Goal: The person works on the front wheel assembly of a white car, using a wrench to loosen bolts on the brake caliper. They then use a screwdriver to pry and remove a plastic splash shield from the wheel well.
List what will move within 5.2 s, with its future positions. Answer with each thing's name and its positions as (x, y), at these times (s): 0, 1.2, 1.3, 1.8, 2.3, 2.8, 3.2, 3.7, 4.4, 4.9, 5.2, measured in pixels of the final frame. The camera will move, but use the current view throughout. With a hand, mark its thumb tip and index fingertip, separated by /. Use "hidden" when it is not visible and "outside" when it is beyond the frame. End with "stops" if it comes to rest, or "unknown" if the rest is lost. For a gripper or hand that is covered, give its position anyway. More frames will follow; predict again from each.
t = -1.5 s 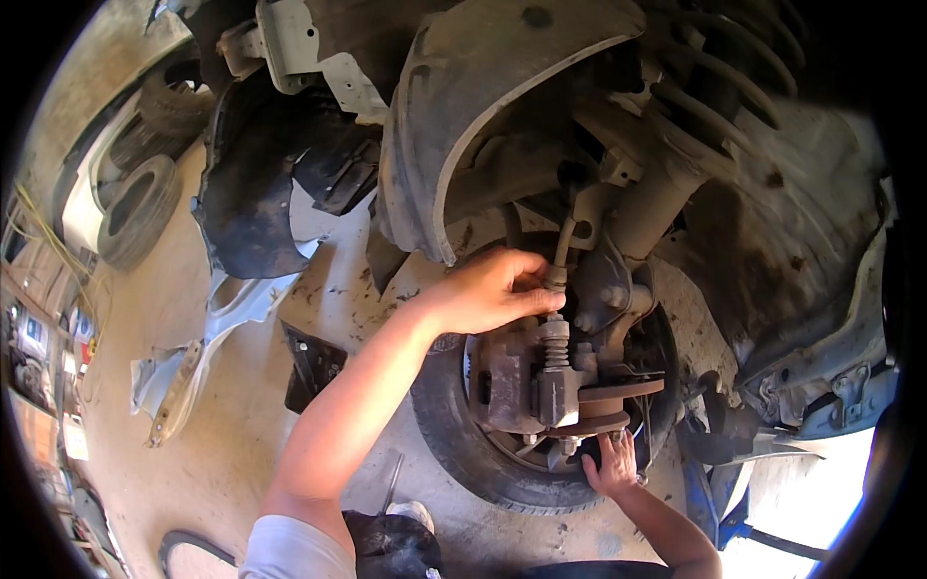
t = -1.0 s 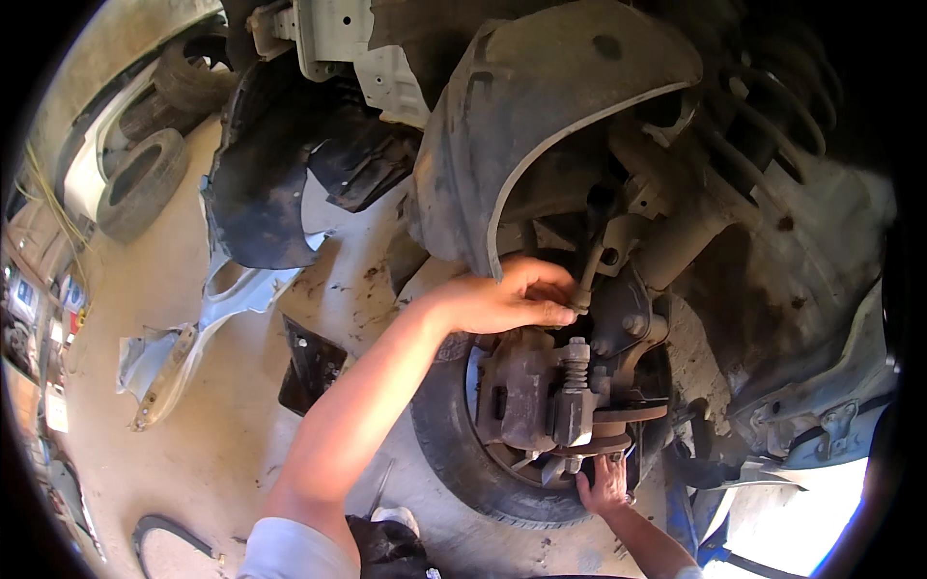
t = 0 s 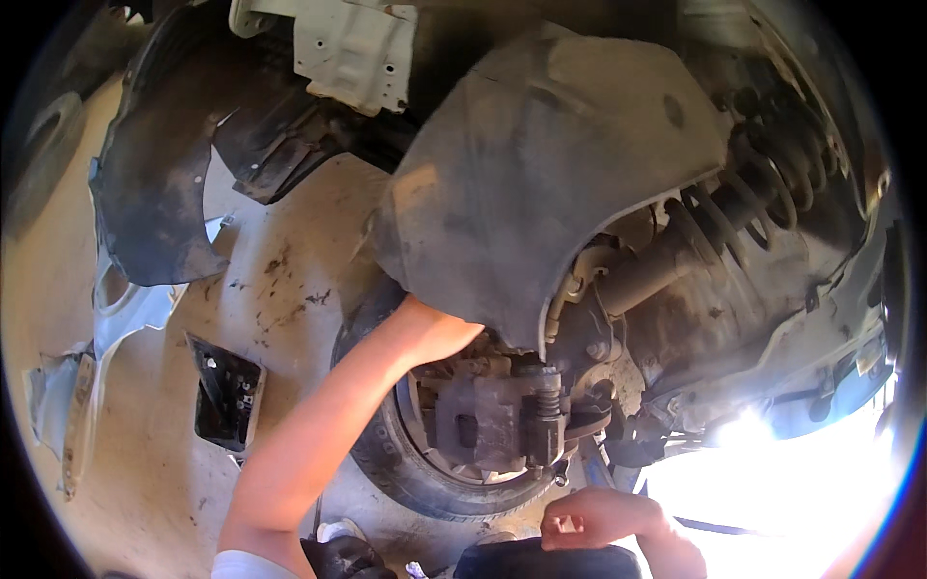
dusty black plastic splash shield: (529, 174) (503, 27) (495, 19) (467, 6) (545, 105) (606, 37) stops
yellow-handled flathead screwdriver: (317, 518) (317, 518) (317, 518) (317, 518) (317, 518) (317, 518) (317, 518) (302, 516) (394, 450) (768, 383) (821, 351)
lit cigarette: (416, 570) (579, 511) (648, 422) (690, 378) (696, 383) (715, 388) (755, 386) (733, 385) (695, 443) (534, 566) (534, 566)
left hand: (503, 294)/(508, 272) (400, 105)/(384, 116) (388, 104)/(367, 115) (341, 77)/(353, 95) (445, 219)/(440, 206) (345, 263)/(326, 239) (277, 447)/(269, 445) (307, 547)/(288, 535) (346, 478)/(313, 460) (610, 434)/(620, 396) (702, 388)/(717, 345)
right hand: (550, 545)/(552, 535) outside/(565, 541) (605, 492)/(642, 388) (610, 400)/(682, 337) (620, 413)/(687, 342) (650, 399)/(705, 321) (692, 392)/(732, 311) (679, 379)/(723, 306) (651, 508)/(670, 482) unknown

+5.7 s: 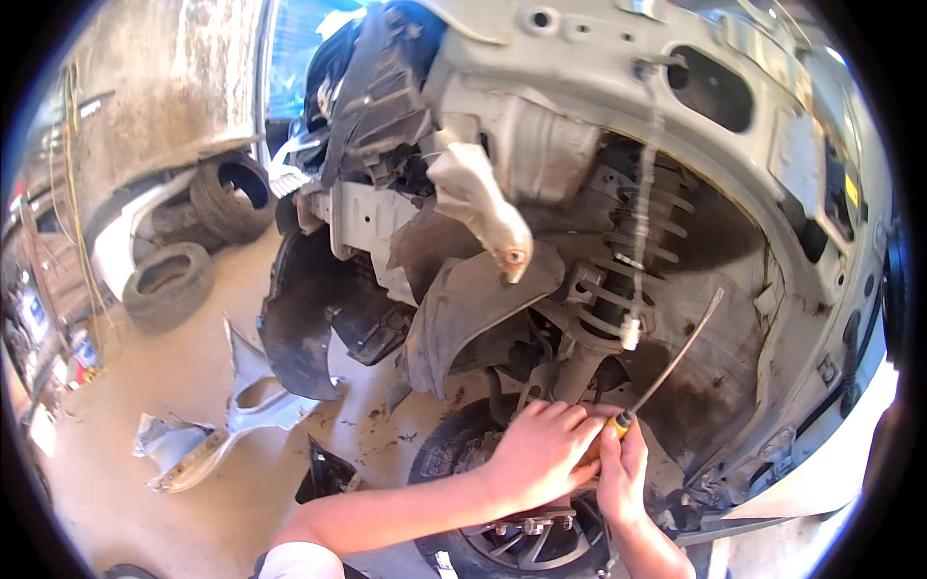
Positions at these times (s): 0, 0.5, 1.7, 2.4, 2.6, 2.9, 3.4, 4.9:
dusty black plastic splash shield: (463, 297) (484, 301) (444, 276) (469, 274) (480, 277) (484, 276) (445, 277) (469, 284)
yellow-handled flathead screwdriver: (645, 398) (647, 286) (622, 218) (607, 207) (602, 208) (586, 203) (592, 209) hidden
left hand: (594, 456)/(591, 428) (426, 234)/(414, 227) (418, 310)/(427, 270) (467, 320)/(454, 265) (503, 254)/(468, 240) (511, 225)/(479, 233) (524, 247)/(515, 236) (536, 234)/(528, 253)
right hand: (610, 428)/(601, 414) (651, 320)/(653, 281) (643, 250)/(629, 237) (614, 257)/(613, 244) (603, 269)/(604, 256) (618, 233)/(620, 229) (621, 227)/(618, 213) (592, 262)/(596, 259)

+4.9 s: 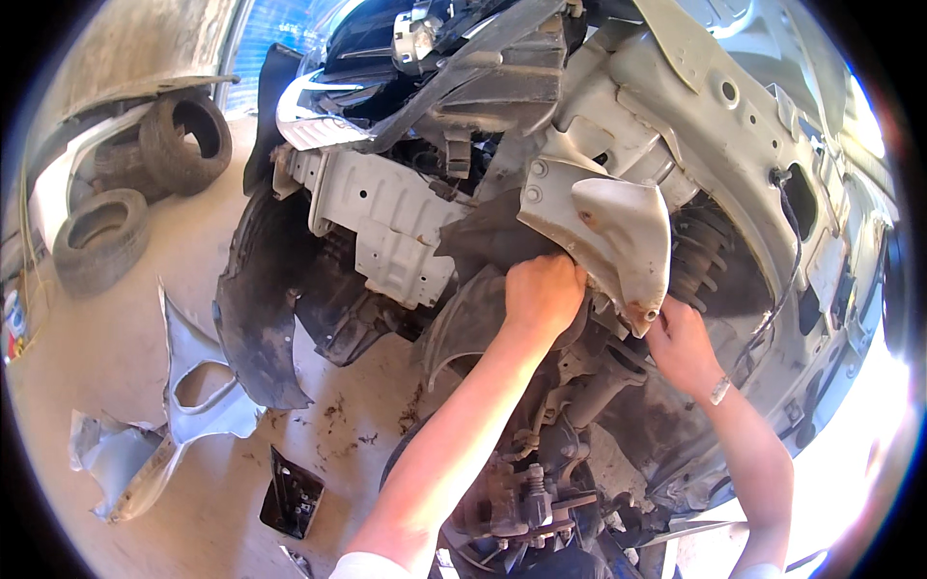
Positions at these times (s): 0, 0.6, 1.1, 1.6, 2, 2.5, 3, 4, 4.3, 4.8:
dusty black plastic splash shield: (478, 297) (505, 305) (487, 302) (485, 298) (482, 301) (481, 306) (483, 306) (467, 305) (468, 307) (468, 315)
yellow-handled flathead screwdriver: hidden hidden (620, 312) (719, 321) (724, 319) hidden hidden (628, 316) (631, 315) (643, 311)
left hand: (578, 266)/(563, 281) (609, 270)/(594, 291) (592, 265)/(576, 284) (587, 264)/(571, 284) (587, 264)/(569, 284) (587, 265)/(569, 286) (589, 264)/(570, 281) (589, 265)/(564, 283) (589, 272)/(563, 291) (581, 282)/(558, 303)
right hand: (644, 311)/(641, 306) (685, 305)/(675, 294) (629, 316)/(624, 295) (702, 297)/(697, 308) (703, 297)/(696, 297) (664, 314)/(669, 297) (685, 259)/(683, 228) (648, 318)/(638, 320) (650, 313)/(638, 313) (641, 346)/(646, 313)

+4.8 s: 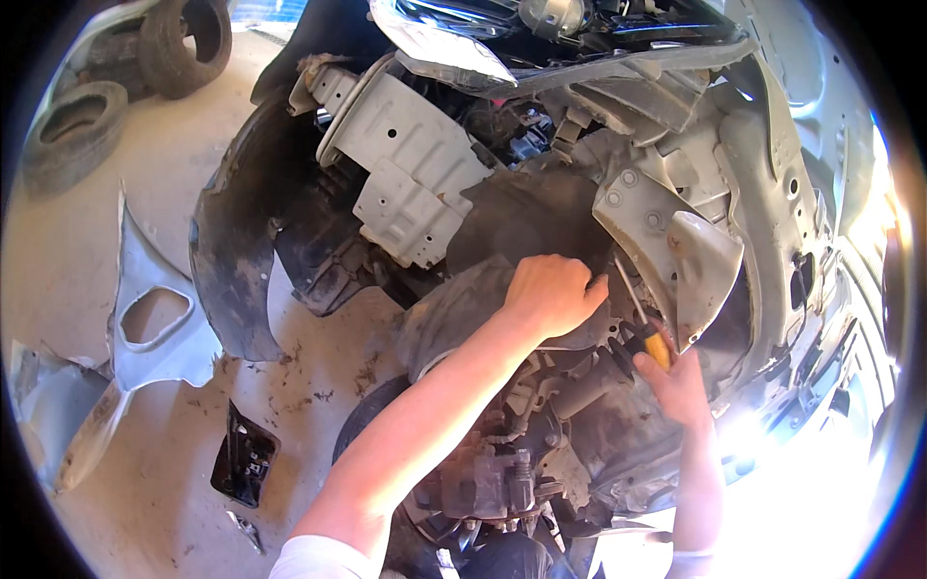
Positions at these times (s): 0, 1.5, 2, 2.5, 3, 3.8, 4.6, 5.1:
dusty black plastic splash shield: (478, 287) (464, 265) (455, 248) (474, 249) (451, 243) (376, 352) hidden hidden
yellow-handled flathead screwdriver: (645, 321) (597, 323) (572, 313) (623, 331) (570, 276) (504, 391) (519, 434) (514, 435)
left hand: (601, 282)/(569, 295) (566, 270)/(550, 278) (555, 261)/(537, 268) (564, 271)/(550, 277) (544, 248)/(529, 254) (383, 358)/(338, 372) unknown
right hand: (639, 352)/(645, 323) (617, 325)/(585, 323) (589, 319)/(557, 312) (638, 317)/(618, 302) (566, 277)/(562, 257) (499, 449)/(511, 382) (522, 475)/(540, 427) (517, 478)/(536, 429)

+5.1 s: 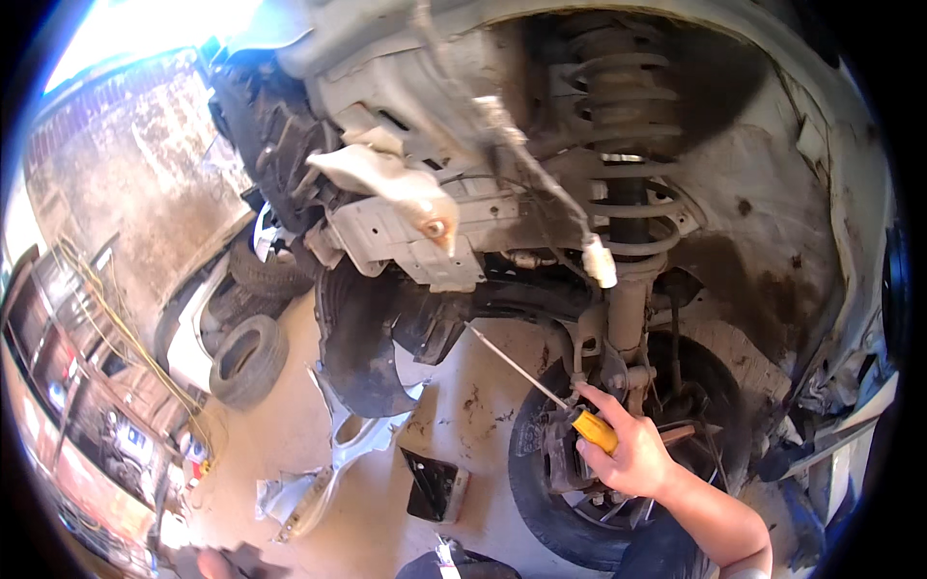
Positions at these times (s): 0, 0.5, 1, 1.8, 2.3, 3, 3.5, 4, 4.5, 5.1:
yellow-handled flathead screwdriver: (558, 401) (549, 399) (557, 388) (557, 393) (551, 389) (546, 384) (550, 382) (549, 381) (547, 381) (540, 381)
left hand: (207, 543)/(211, 554) (273, 508)/(265, 511) (439, 197)/(430, 191) (424, 168)/(428, 186) (434, 184)/(428, 187) (391, 168)/(389, 169) (389, 163)/(385, 162) (391, 162)/(383, 163) (391, 162)/(386, 161) (377, 163)/(379, 168)
right hand: (586, 446)/(588, 385) (577, 443)/(584, 384) (575, 437)/(590, 378) (574, 438)/(588, 382) (572, 442)/(587, 385) (563, 435)/(582, 376) stops

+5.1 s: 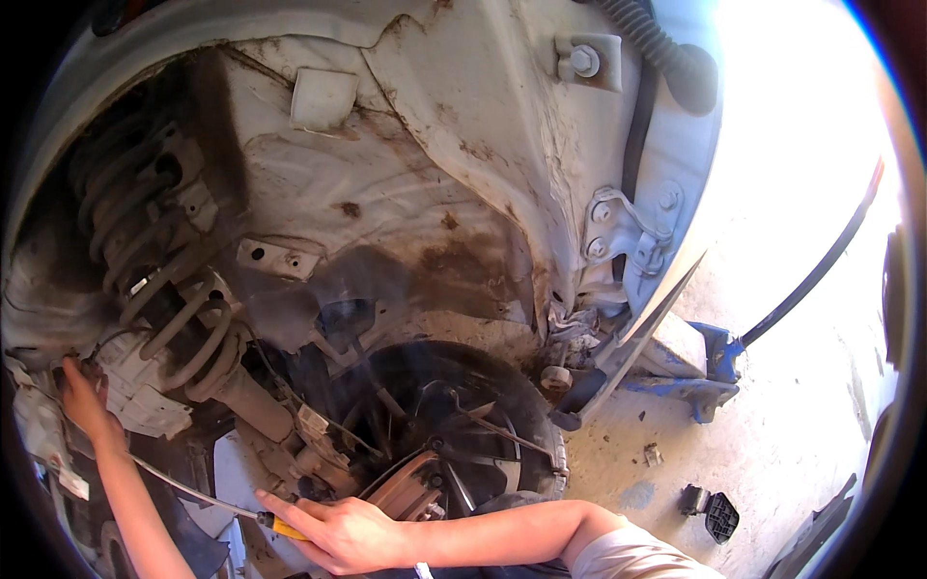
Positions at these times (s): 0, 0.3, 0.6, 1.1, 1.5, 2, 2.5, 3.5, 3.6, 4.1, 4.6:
left hand: (67, 358)/(76, 355) (72, 364)/(80, 360) (67, 355)/(66, 347) (64, 357)/(74, 352) (64, 358)/(76, 353) (66, 360)/(80, 357) (73, 352)/(96, 363) (78, 349)/(84, 357) (76, 353)/(85, 361) (71, 353)/(77, 353) (151, 415)/(145, 403)

